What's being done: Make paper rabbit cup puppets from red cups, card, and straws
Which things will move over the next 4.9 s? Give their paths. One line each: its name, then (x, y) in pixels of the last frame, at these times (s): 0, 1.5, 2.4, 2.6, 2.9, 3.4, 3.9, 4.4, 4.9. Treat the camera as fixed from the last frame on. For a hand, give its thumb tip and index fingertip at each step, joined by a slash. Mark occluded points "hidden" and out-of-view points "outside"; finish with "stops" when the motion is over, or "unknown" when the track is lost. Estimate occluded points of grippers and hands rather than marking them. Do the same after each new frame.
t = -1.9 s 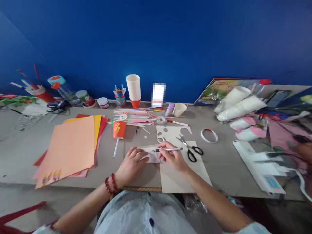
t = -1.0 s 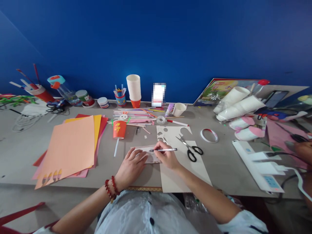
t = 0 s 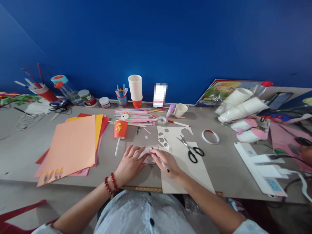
black ballpoint pen: (162, 163) (161, 158) (177, 159) (177, 154) stops
black-handled scissors: (190, 149) (190, 149) (190, 149) (190, 149) (190, 149) (191, 149) (178, 162) (170, 162) (169, 160)
small white card cutout: (148, 152) (149, 152) (155, 154) (155, 154) (156, 152) (161, 146) (166, 144) (163, 142) (163, 143)
left hand: (145, 162)/(149, 154) (144, 161)/(148, 154) (152, 156)/(154, 153) (153, 156)/(154, 153) (155, 154)/(156, 155) (163, 149)/(160, 145) (166, 146)/(162, 138) (164, 144)/(161, 137) (164, 144)/(160, 136)
right hand: (153, 156)/(148, 153) (156, 154)/(149, 149) (176, 153)/(166, 148) (177, 151)/(167, 143) (172, 153)/(167, 151) (197, 154)/(198, 155) (177, 170)/(175, 170) (171, 170)/(169, 172) (169, 168)/(170, 171)

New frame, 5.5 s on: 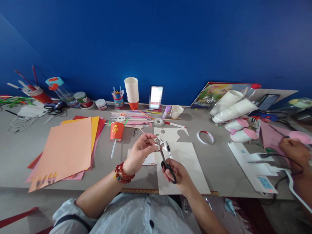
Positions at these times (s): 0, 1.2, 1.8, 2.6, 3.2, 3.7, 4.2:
black-handled scissors: (164, 161) (165, 157) (161, 159) (162, 160) (162, 160) (164, 157) (187, 153)
small white card cutout: (158, 144) (158, 146) (156, 147) (157, 147) (156, 147) (155, 145) (153, 148)
left hand: (159, 145)/(156, 137) (157, 146)/(154, 144) (157, 146)/(155, 144) (158, 145)/(154, 145) (157, 146)/(154, 145) (157, 146)/(154, 144) (154, 148)/(156, 146)
right hand: (165, 169)/(167, 172) (162, 161)/(161, 163) (159, 166)/(159, 168) (161, 166)/(159, 169) (160, 166)/(162, 170) (162, 161)/(167, 166) (189, 158)/(194, 157)

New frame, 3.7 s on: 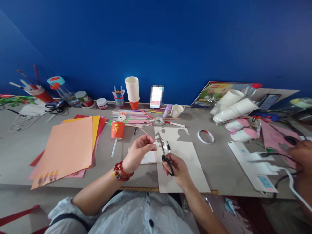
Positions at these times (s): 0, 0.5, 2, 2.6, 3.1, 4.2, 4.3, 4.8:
black ballpoint pen: (170, 151) (170, 151) (171, 156) (176, 150) (157, 146) (170, 141) stops
black-handled scissors: (164, 155) (188, 151) (190, 155) stops
red marker with white barrel: (176, 124) (176, 124) (176, 124) (176, 124) (176, 124) (176, 124) (174, 123) (161, 154)
red marker cap: (167, 122) (167, 122) (167, 122) (167, 122) (167, 122) (167, 122) (167, 122) (149, 152)
small white card cutout: (156, 144) (154, 147) (145, 155) stops
left hand: (158, 144)/(154, 142) (154, 146)/(156, 144) (138, 158)/(145, 157) (141, 160)/(146, 156) (140, 162)/(146, 156) (142, 163)/(146, 157) (142, 162)/(146, 156) (150, 153)/(150, 150)
right hand: (163, 159)/(168, 165) (190, 157)/(194, 156) (171, 155)/(172, 152) (176, 148)/(172, 147) (153, 143)/(151, 143) (177, 131)/(171, 127) (176, 126)/(174, 124) (162, 152)/(160, 152)

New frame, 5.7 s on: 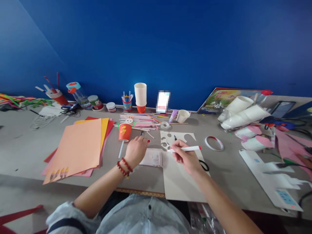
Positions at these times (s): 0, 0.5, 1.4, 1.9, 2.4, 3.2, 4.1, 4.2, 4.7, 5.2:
red marker with white barrel: (184, 149) (169, 149) (161, 148) stops
left hand: (148, 143)/(147, 144) (147, 163)/(151, 160) (148, 167)/(152, 159) stops
right hand: (172, 146)/(174, 151) (161, 153)/(162, 154) (155, 152)/(156, 155) stops

